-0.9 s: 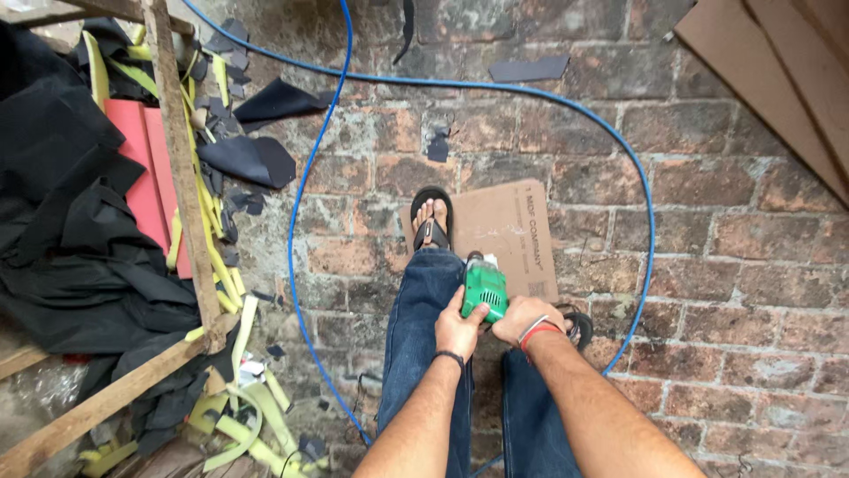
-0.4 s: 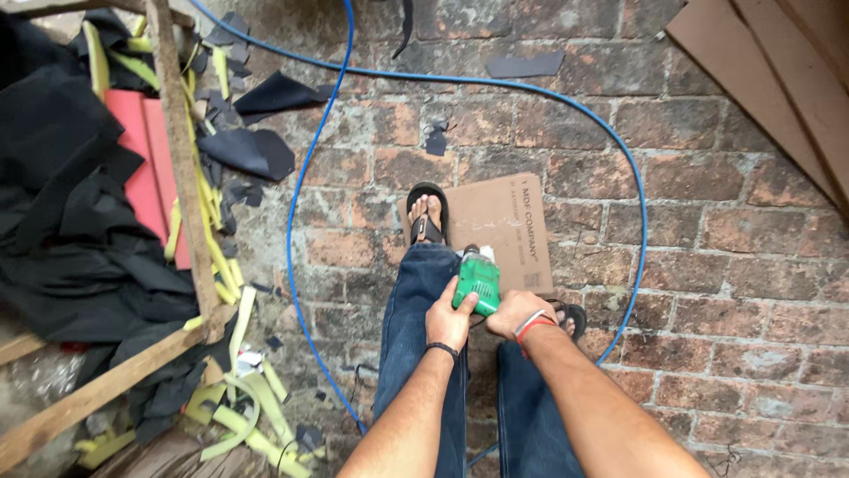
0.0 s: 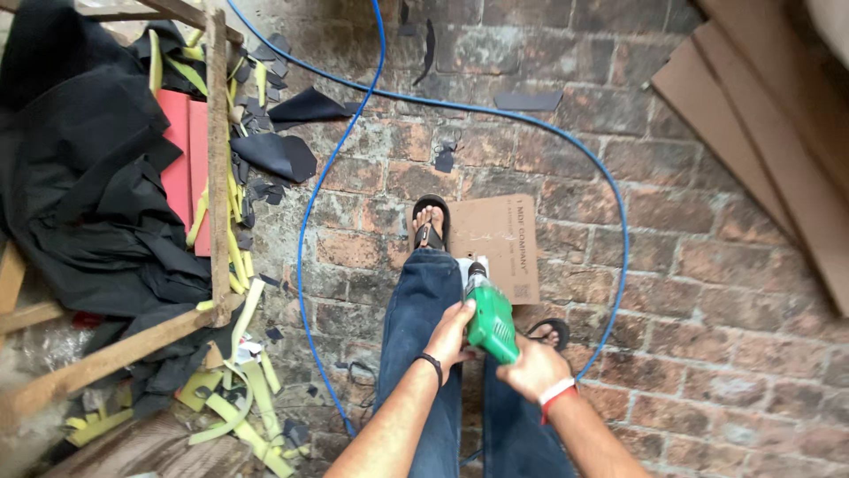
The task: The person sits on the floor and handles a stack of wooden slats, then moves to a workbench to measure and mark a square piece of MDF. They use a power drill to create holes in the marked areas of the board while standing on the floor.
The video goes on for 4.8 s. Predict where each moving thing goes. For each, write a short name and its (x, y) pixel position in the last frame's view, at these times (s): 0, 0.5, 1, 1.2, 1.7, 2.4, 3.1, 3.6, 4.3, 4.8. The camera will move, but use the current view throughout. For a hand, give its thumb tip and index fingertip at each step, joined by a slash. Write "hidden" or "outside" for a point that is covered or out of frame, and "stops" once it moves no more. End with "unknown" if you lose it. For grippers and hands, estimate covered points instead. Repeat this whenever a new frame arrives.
green power drill: (490, 319) (532, 308) (525, 271) (473, 273) (378, 366) (222, 465) outside outside outside outside
left hand: (473, 302)/(478, 302) (524, 258)/(537, 268) (526, 238)/(506, 212) (485, 234)/(447, 201) (373, 387)/(345, 340) (361, 393)/(339, 395) outside outside outside outside
right hand: (501, 370)/(508, 347) (547, 378)/(551, 347) (553, 353)/(534, 306) (510, 297)/(482, 240) (389, 343)/(353, 317) (190, 384)/(211, 408) (166, 435)/(203, 443) (141, 452)/(191, 455) (137, 471)/(173, 450) outside

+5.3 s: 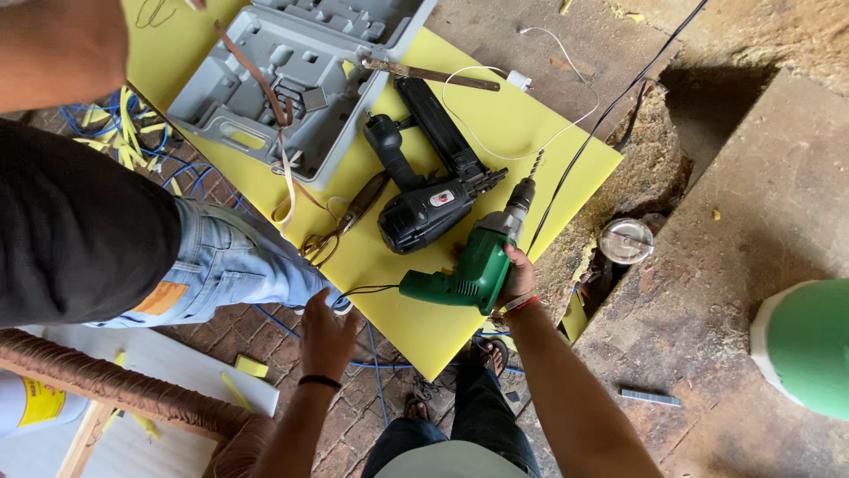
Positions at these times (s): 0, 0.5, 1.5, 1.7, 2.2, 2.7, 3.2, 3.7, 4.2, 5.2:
green power drill: (483, 263) (471, 251) (444, 288) (443, 287) (470, 243) stops
white charger with cable: (517, 82) (517, 82) (516, 76) (512, 66) (565, 28) (641, 417) outside outside outside (813, 329)
left hand: (361, 311)/(333, 288) (430, 285)/(433, 260) (391, 309)/(406, 286) (388, 312)/(404, 285) (488, 203)/(432, 124) (636, 266)/(649, 248) outside (794, 217)/(793, 205) (779, 241)/(766, 248) (663, 222)/(651, 229)
right hand: (507, 245)/(474, 232) (492, 226)/(470, 226) (497, 167)/(497, 162) (502, 90)/(502, 91) outside unknown

